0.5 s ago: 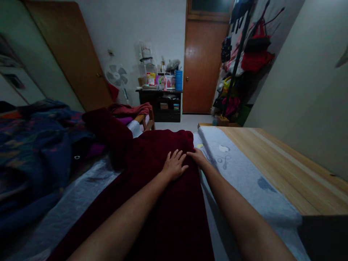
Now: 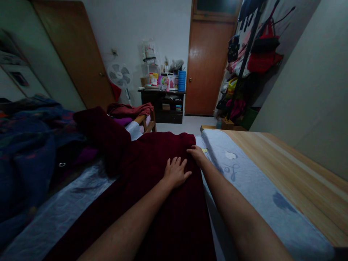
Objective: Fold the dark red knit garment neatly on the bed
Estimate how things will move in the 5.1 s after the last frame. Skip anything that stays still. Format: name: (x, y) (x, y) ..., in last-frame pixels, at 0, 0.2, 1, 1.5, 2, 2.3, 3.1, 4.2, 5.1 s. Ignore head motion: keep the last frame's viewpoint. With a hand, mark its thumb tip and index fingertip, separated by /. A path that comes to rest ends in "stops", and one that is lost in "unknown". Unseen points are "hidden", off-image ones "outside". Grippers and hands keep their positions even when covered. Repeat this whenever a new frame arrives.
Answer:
left hand: (191, 171)/(186, 159) (190, 162)/(184, 158) (194, 169)/(188, 156) (194, 170)/(189, 156) (194, 170)/(188, 157) (188, 166)/(185, 156) (185, 165)/(180, 155) (181, 163)/(179, 155) (182, 164)/(179, 155)
right hand: (187, 151)/(189, 147) (188, 150)/(188, 147) (188, 143)/(188, 142) (189, 140)/(189, 144) (190, 139)/(191, 136) (184, 143)/(183, 139) (177, 144)/(179, 139) (186, 165)/(184, 156) (191, 166)/(193, 158)

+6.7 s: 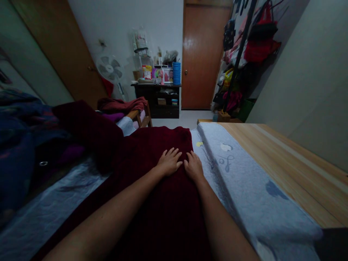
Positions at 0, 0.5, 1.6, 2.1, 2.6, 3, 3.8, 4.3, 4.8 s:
left hand: (182, 162)/(182, 153) (183, 199)/(179, 175) (158, 160)/(160, 153) (168, 161)/(167, 149) (170, 166)/(169, 149) (162, 151)/(165, 151) (172, 165)/(176, 152) (171, 169)/(173, 149) (170, 165)/(170, 150)
right hand: (185, 160)/(186, 153) (186, 160)/(187, 153) (178, 168)/(179, 162) (178, 162)/(179, 158) (178, 162)/(177, 153) (175, 162)/(177, 154) (174, 162)/(177, 150) (182, 164)/(180, 148) (176, 159)/(175, 152)

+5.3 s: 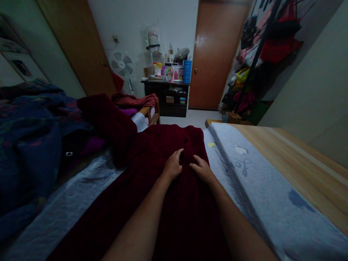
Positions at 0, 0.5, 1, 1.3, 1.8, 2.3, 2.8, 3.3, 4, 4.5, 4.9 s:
left hand: (184, 162)/(185, 149) (186, 157)/(186, 157) (189, 174)/(194, 156) (185, 170)/(186, 150) (182, 163)/(184, 159) (182, 158)/(184, 153) (176, 153)/(179, 156) (183, 157)/(181, 152) (180, 151)/(178, 150) (178, 159)/(180, 149) (180, 162)/(184, 150)
right hand: (190, 165)/(186, 156) (196, 160)/(192, 162) (193, 166)/(194, 149) (197, 167)/(195, 148) (199, 167)/(195, 149) (196, 166)/(193, 149) (189, 163)/(187, 155) (187, 166)/(185, 157) (186, 167)/(184, 158) (187, 167)/(184, 158) (187, 167)/(188, 155)

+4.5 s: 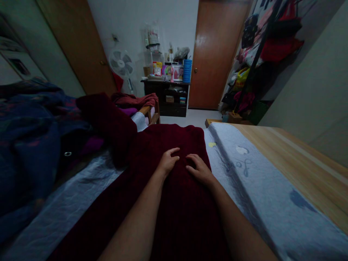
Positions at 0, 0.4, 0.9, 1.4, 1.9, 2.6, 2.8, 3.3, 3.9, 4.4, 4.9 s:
dark red knit garment: (162, 173) (162, 173) (163, 173) (163, 170) (163, 171) (161, 175) (161, 176) (162, 182) (164, 187) (156, 196) (155, 202)
left hand: (179, 159)/(180, 149) (180, 162)/(185, 150) (191, 169)/(187, 154) (194, 172)/(187, 154) (194, 171)/(187, 154) (187, 167)/(187, 154) (187, 167)/(188, 155) (189, 166)/(188, 155) (190, 202)/(193, 187) outside/(191, 214) outside/(196, 234)
right hand: (187, 167)/(185, 158) (187, 167)/(188, 155) (194, 160)/(194, 150) (188, 143)/(193, 135) (186, 142)/(190, 136) (188, 156)/(190, 149) (192, 164)/(192, 156) (196, 206)/(195, 187) (201, 222)/(199, 201) (201, 240)/(200, 211) outside/(208, 253)

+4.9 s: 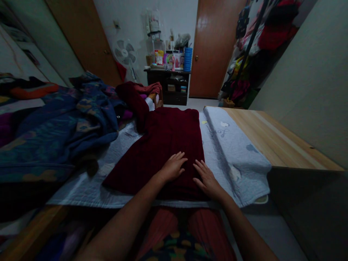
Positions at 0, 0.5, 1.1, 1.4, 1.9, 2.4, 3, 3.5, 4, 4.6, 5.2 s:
left hand: (184, 170)/(188, 160) (186, 179)/(188, 166) (186, 180)/(187, 167) (186, 181)/(186, 166) (186, 183)/(186, 165) (183, 180)/(186, 168) (182, 163)/(184, 162) (183, 167)/(185, 159) (183, 166)/(185, 156) (185, 167)/(187, 157) (188, 172)/(192, 161)
right hand: (195, 179)/(193, 165) (197, 178)/(194, 166) (191, 172)/(188, 162) (192, 174)/(190, 162) (191, 163)/(187, 156) (189, 167)/(185, 158) (189, 168)/(185, 158) (188, 169)/(186, 158) (187, 171)/(186, 160) (192, 176)/(186, 162) (192, 177)/(187, 161)

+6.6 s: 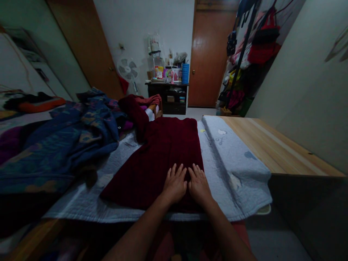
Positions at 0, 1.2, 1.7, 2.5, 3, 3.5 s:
right hand: (192, 182)/(189, 168) (188, 159)/(191, 151) (188, 162)/(191, 153) (189, 171)/(189, 161) (189, 167)/(189, 159) (191, 177)/(188, 168)

